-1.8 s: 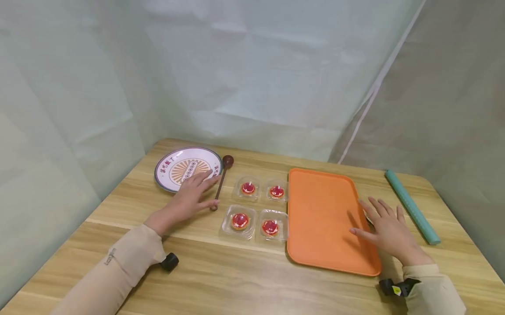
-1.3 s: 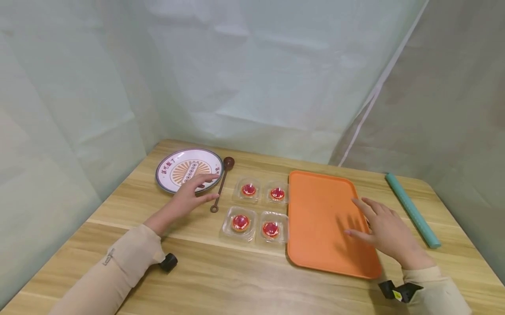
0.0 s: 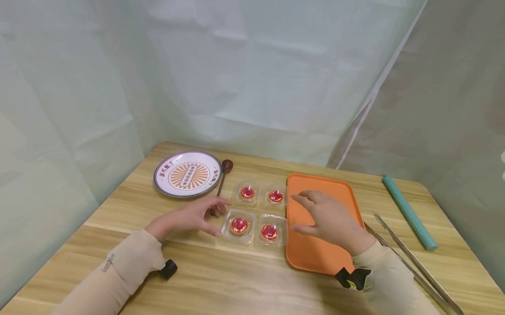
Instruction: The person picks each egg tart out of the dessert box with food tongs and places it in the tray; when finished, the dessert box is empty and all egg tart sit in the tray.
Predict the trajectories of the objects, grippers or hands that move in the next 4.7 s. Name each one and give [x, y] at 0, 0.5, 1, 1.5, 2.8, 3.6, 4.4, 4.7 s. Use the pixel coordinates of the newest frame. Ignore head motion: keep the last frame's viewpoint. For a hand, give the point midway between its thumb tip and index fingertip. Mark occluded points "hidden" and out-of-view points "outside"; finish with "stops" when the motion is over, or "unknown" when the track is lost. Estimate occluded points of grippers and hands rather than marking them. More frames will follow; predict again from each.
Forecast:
clear plastic dessert box lid: [238, 226] [238, 226] [238, 226] [237, 224] [239, 223] [239, 221] [242, 216] [245, 220]
left hand: [216, 220] [217, 223] [218, 224] [218, 224] [218, 224] [218, 221] [228, 216] [235, 222]
right hand: [284, 213] [258, 218] [242, 222] [229, 226] [226, 221] [226, 213] [237, 213] [243, 215]

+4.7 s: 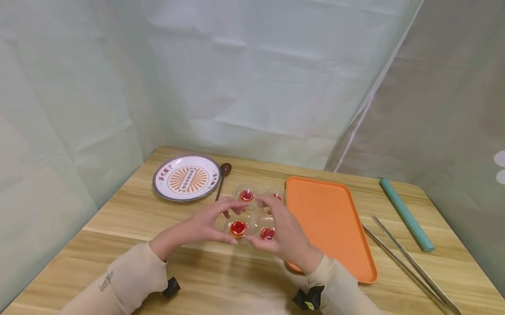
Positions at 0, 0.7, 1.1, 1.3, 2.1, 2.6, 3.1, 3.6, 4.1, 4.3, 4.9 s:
clear plastic dessert box lid: [245, 222] [250, 230] [247, 233] [243, 236] [230, 260] [221, 267] [218, 271] stops
left hand: [234, 224] [240, 230] [233, 232] [230, 235] [213, 257] [207, 264] [204, 269] [204, 269] [206, 263] [209, 259] [226, 246]
right hand: [242, 217] [250, 225] [249, 229] [246, 234] [230, 260] [223, 267] [220, 272] [220, 272] [222, 270] [224, 269] [243, 257]

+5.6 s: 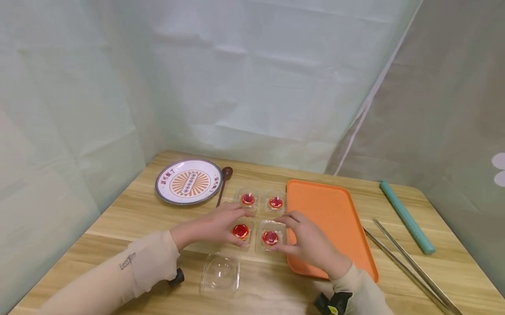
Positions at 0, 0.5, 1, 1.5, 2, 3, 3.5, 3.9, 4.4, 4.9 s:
left hand: [242, 232] [250, 232] [252, 235] [254, 235] [255, 236] [254, 235] [253, 231] [256, 232] [258, 242] [260, 247]
right hand: [264, 236] [264, 233] [260, 235] [258, 236] [259, 235] [263, 228] [263, 226] [269, 228] [274, 236] [274, 242]

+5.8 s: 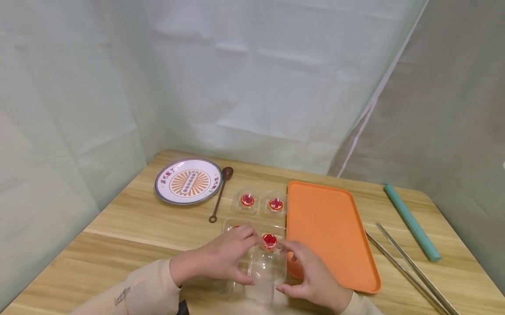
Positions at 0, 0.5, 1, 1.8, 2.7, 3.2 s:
clear plastic dessert box lid: [267, 266] [265, 273] [264, 278] stops
left hand: [252, 265] [250, 270] [249, 275] [249, 279] [244, 250] [237, 216]
right hand: [268, 264] [264, 272] [262, 281] [263, 283] [269, 268] [268, 238]

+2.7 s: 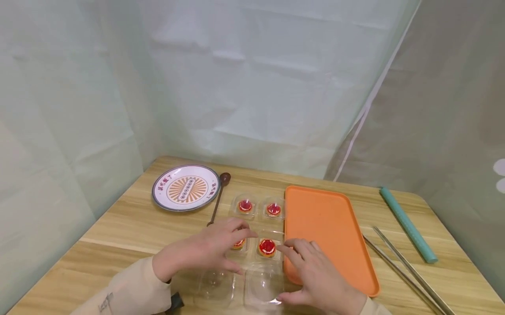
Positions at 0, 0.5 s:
left hand: [242, 256] [235, 221]
right hand: [268, 273] [267, 243]

